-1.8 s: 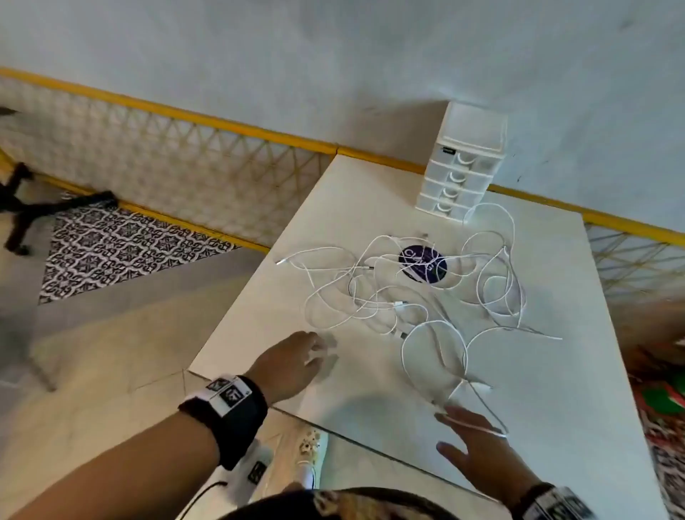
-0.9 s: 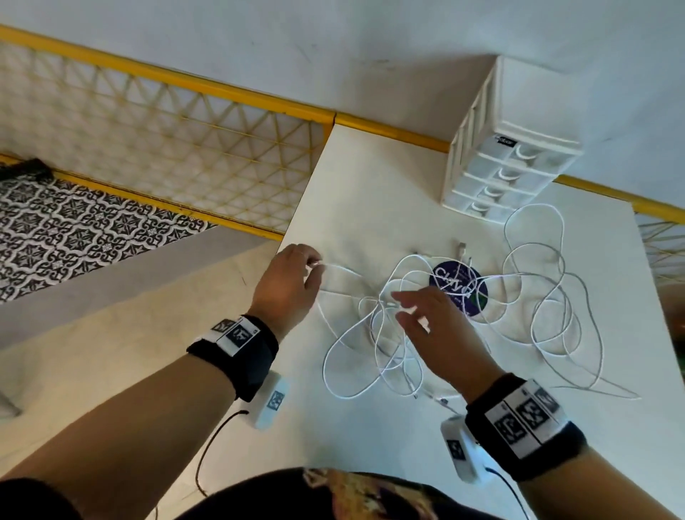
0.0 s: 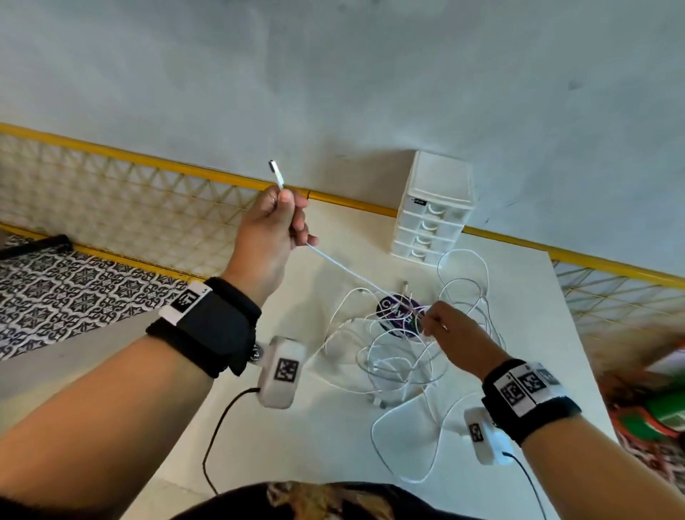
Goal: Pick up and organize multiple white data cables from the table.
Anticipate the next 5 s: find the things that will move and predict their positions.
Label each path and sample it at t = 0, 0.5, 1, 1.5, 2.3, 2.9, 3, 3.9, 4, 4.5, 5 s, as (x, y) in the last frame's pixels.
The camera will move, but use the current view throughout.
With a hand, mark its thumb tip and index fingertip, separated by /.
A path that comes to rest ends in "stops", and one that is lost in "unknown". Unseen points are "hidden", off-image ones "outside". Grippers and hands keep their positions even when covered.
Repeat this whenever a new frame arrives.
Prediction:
bunch of white data cables: (407, 338) (407, 360) (405, 350) (408, 352) (379, 336) (406, 338) (406, 340) (389, 345) (388, 343) (384, 364) (382, 364)
left hand: (287, 191)/(303, 205) (251, 228)/(269, 241) (280, 277)/(284, 291) (283, 297)/(271, 315) (306, 210)/(314, 226) (235, 174)/(250, 190) (227, 168)/(243, 184) (323, 239)/(328, 254) (324, 241)/(329, 257) (329, 248)/(334, 263) (328, 250)/(334, 264)
right hand: (426, 320)/(429, 329) (464, 386)/(469, 392) (331, 332)/(338, 356) (328, 340)/(328, 342) (351, 275)/(347, 282) (500, 364)/(492, 369) (524, 375)/(515, 375) (397, 297)/(407, 306) (393, 300)/(408, 303) (404, 300)/(411, 292) (393, 287)/(392, 283)

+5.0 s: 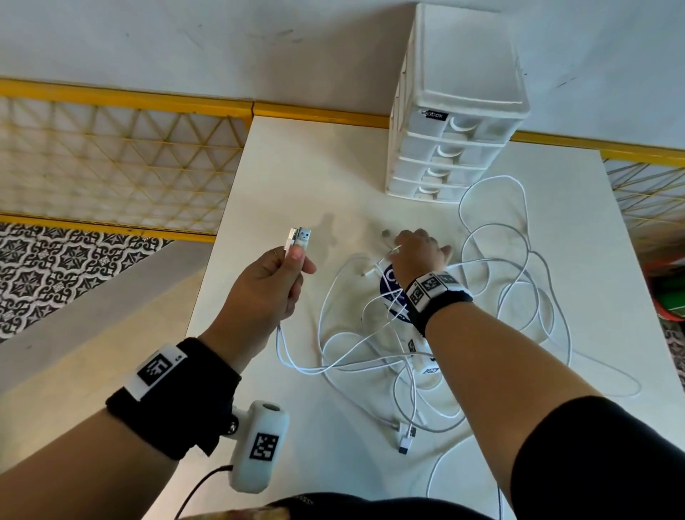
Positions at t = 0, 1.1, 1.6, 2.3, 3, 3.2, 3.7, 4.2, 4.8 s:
bunch of white data cables: (391, 332) (387, 400) (392, 465) outside (435, 443) (454, 519) (449, 475) (427, 404) (410, 452)
left hand: (295, 246)/(310, 271) (289, 234)/(318, 254) (253, 243)/(298, 261) unknown
right hand: (398, 250)/(395, 241) (388, 267)/(419, 147) (392, 273)/(420, 125) (471, 301)/(471, 315) (544, 380)/(539, 389) (491, 404)/(489, 411) (401, 444)/(385, 431) (405, 432)/(406, 421) (405, 407)/(397, 410)

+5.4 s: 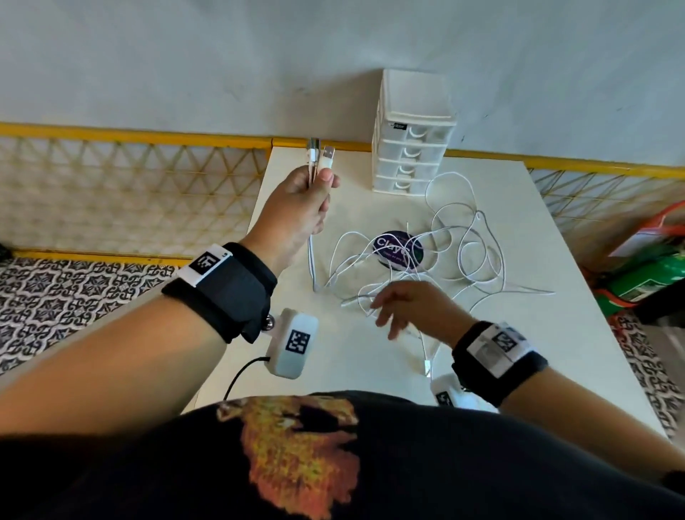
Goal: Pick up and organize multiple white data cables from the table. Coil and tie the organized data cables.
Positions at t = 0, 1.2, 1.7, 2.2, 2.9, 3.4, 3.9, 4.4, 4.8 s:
bunch of white data cables: (396, 268) (370, 209) (383, 225) (409, 248) (427, 269) (444, 253) (447, 255) (461, 243) (416, 145)
left hand: (325, 171)/(336, 184) (373, 106)/(404, 110) outside (312, 22)/(339, 51) (385, 128)/(401, 152) (438, 155)/(452, 164) (435, 172)/(451, 186) (468, 132)/(482, 148) outside
right hand: (386, 305)/(371, 302) (377, 118)/(365, 142) (443, 238)/(453, 243) (444, 237)/(446, 202) (442, 335)/(419, 330) (470, 186)/(470, 192) (447, 179)/(460, 174) (468, 158)/(497, 73) (479, 243)/(480, 251)

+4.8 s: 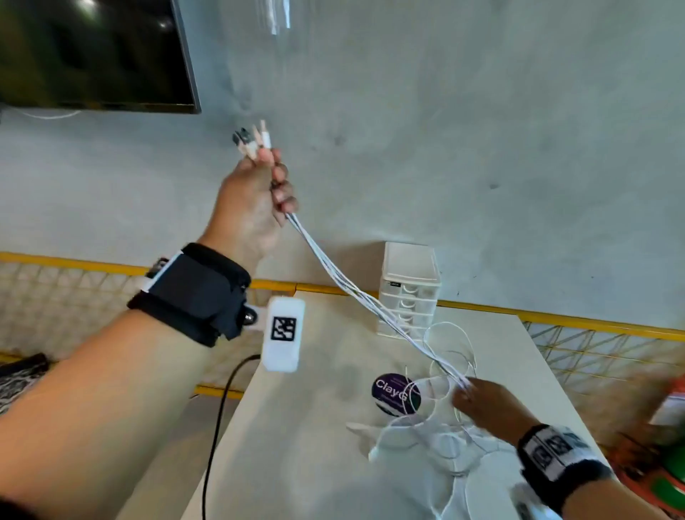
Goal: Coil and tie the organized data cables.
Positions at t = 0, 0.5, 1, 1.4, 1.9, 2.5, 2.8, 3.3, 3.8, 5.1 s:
bunch of white data cables: (380, 311) (346, 347) (313, 315) (351, 349) (369, 320) (412, 337) (390, 320) (362, 309) (346, 286) (389, 314)
left hand: (267, 149)/(278, 155) (294, 188)/(306, 197) (236, 242)/(244, 248) (308, 335)/(308, 342) (340, 260)/(351, 281) (425, 287)/(414, 291) (396, 282)/(408, 316) (360, 233)/(373, 265) (333, 210)/(350, 239) (389, 278)/(412, 312)
right hand: (454, 392)/(458, 401) (413, 332)/(410, 308) (334, 340)/(337, 359) (347, 327)/(360, 347) (397, 325)/(383, 334) (397, 366)/(398, 396) (382, 394)/(386, 367) (458, 473)/(451, 376) (402, 388)/(394, 358) (446, 280)/(429, 258)

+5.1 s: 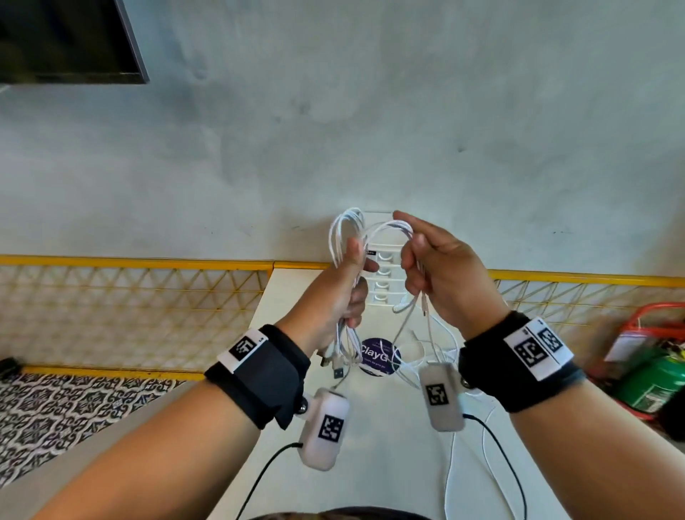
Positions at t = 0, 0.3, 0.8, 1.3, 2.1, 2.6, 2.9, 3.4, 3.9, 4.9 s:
bunch of white data cables: (359, 273) (362, 276) (346, 274) (294, 250) (255, 212) (304, 229) (284, 229) (349, 271) (342, 270) (340, 271)
left hand: (356, 237)/(381, 271) (394, 256)/(382, 294) (373, 250)/(372, 286) (290, 200)/(306, 227) (243, 160)/(266, 183) (294, 178)/(315, 203) (269, 173)/(290, 197) (372, 239)/(379, 269) (360, 234)/(364, 258) (358, 230)/(369, 246)
right hand: (412, 237)/(394, 216) (385, 226)/(395, 239) (360, 229)/(362, 240) (352, 346)/(365, 333) (532, 378)/(520, 327) (368, 323)/(376, 268) (376, 328)/(362, 327) (368, 288)/(364, 289) (383, 262)/(393, 258) (350, 302)/(330, 294)

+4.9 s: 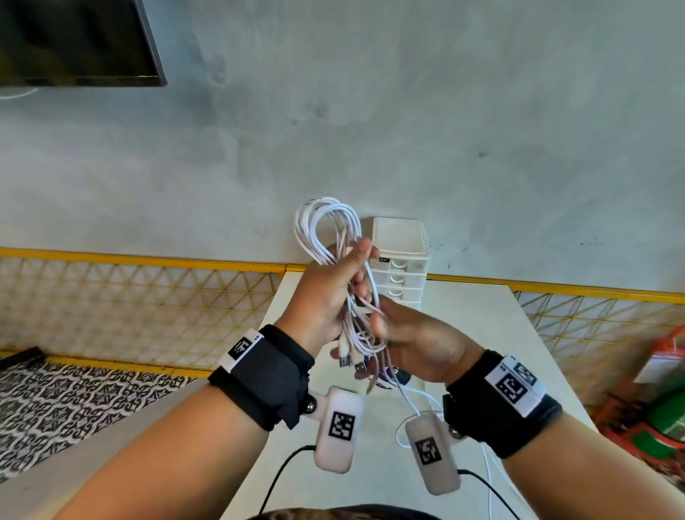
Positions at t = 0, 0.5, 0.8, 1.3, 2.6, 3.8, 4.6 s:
bunch of white data cables: (348, 284) (316, 262) (254, 243) (351, 299) (230, 273) (292, 286) (305, 311)
left hand: (369, 241)/(379, 259) (320, 218)/(333, 233) (259, 202)/(269, 214) (371, 288)/(359, 309) (240, 248)/(233, 274) (305, 246)/(322, 253) (309, 262)/(331, 270)
right hand: (357, 319)/(337, 307) (367, 343)/(373, 333) (435, 350)/(442, 356) (391, 302)/(388, 297) (473, 383)/(471, 389) (339, 403)/(332, 380) (430, 377)/(422, 369)

